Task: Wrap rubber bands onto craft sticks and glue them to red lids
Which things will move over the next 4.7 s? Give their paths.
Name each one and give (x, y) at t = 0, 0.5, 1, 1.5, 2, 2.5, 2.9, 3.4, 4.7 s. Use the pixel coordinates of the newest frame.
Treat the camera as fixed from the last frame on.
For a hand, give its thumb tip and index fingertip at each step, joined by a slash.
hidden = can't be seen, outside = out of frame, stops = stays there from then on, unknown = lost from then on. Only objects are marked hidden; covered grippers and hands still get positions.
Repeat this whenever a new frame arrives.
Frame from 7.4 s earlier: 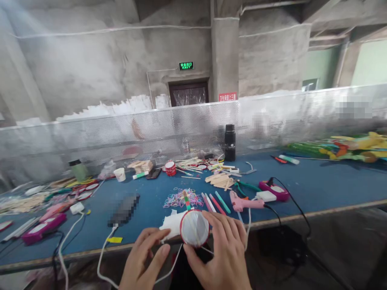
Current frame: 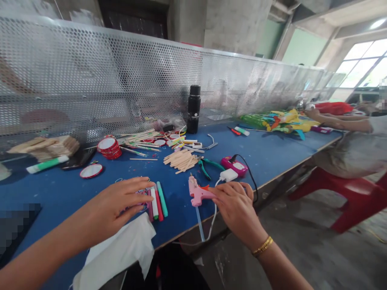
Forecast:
pink hot glue gun: (199, 194) (200, 194) (196, 203) (184, 209) stops
right hand: (215, 195)/(206, 191) (228, 202)/(224, 199) (204, 231)/(197, 224) (139, 176)/(140, 171) (137, 188)/(140, 180) (103, 223)/(115, 187) (127, 163)/(130, 157) (134, 153)/(136, 148) (118, 167)/(119, 161)

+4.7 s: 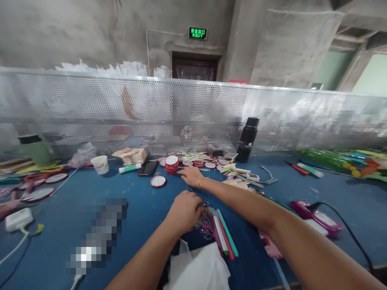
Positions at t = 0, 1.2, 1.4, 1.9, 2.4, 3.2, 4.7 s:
left hand: (203, 207)/(203, 209) (203, 209)/(203, 212) (202, 209)/(203, 211) (203, 209)/(204, 211) (203, 208)/(204, 210) (204, 210)/(203, 211) (197, 188)/(197, 194)
right hand: (181, 178)/(181, 172) (179, 178)/(171, 168) (179, 178)/(171, 168) (179, 178)/(172, 168) (179, 178)/(172, 168) (187, 171)/(187, 166) (217, 193)/(221, 196)

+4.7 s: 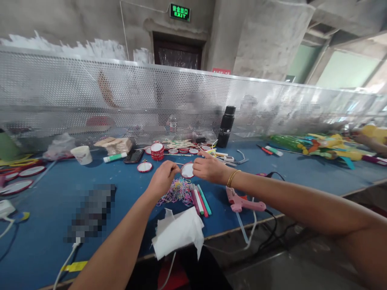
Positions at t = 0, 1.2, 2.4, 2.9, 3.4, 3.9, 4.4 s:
red-rimmed white lid: (188, 170) (185, 170) (174, 170) (170, 169) (161, 165) (171, 167) (176, 180)
left hand: (177, 169)/(177, 174) (176, 176)/(180, 177) (177, 164)/(178, 167) (174, 169)/(170, 167) (166, 169)/(161, 164) (179, 170)/(173, 163) (180, 181)/(181, 172)
right hand: (194, 171)/(198, 174) (193, 172)/(196, 175) (183, 175)/(182, 177) (187, 163)/(188, 158) (180, 164)/(181, 162) (174, 166)/(170, 159) (181, 188)/(171, 172)

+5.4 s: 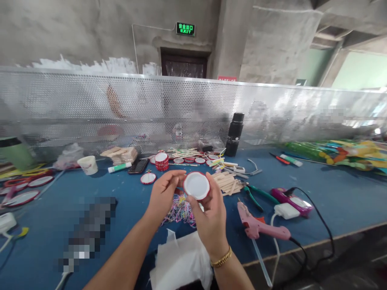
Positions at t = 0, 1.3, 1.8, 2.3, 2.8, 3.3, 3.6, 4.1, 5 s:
red-rimmed white lid: (197, 186) (237, 186) (228, 190) (212, 203) (213, 210) (223, 207) (223, 208) (216, 210) (214, 207)
left hand: (183, 176)/(185, 173) (188, 214)/(192, 210) (205, 229)/(206, 206) (198, 210)/(199, 206) (201, 219)/(198, 208) (188, 217)/(188, 216) (199, 224)/(197, 195) (195, 206)/(197, 204) (172, 215)/(179, 208)
right hand: (191, 195)/(205, 175) (226, 193)/(254, 178) (218, 198)/(239, 182) (208, 212)/(222, 194) (208, 220)/(221, 198) (218, 213)/(228, 197) (220, 213)/(229, 196) (211, 217)/(222, 198) (208, 217)/(221, 197)

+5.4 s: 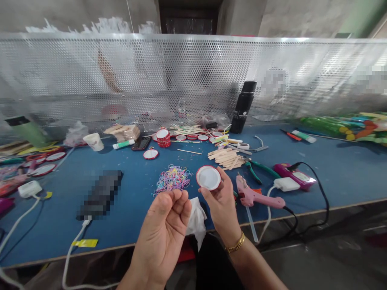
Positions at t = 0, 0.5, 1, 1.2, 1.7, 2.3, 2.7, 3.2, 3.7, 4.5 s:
red-rimmed white lid: (208, 178) (207, 178) (207, 178) (207, 179) (208, 180) (208, 180) (196, 183) (168, 189) (170, 188) (150, 184)
white paper tissue: (197, 220) (197, 220) (197, 220) (197, 220) (194, 221) (188, 218) (182, 216) stops
left hand: (170, 194)/(168, 195) (177, 194)/(181, 181) (178, 215)/(178, 239) (189, 209)/(200, 209) (203, 246)/(200, 202) (188, 221)/(197, 203) (182, 194)/(179, 176) (169, 187)/(168, 184) (173, 189)/(169, 181) (152, 185)/(148, 180)
right hand: (201, 186)/(217, 169) (201, 187)/(216, 169) (201, 187)/(214, 169) (201, 188)/(214, 170) (201, 188)/(216, 170) (202, 188)/(217, 170) (193, 195)/(203, 171) (198, 189)/(197, 173) (192, 183)/(189, 183) (197, 180)/(194, 181)

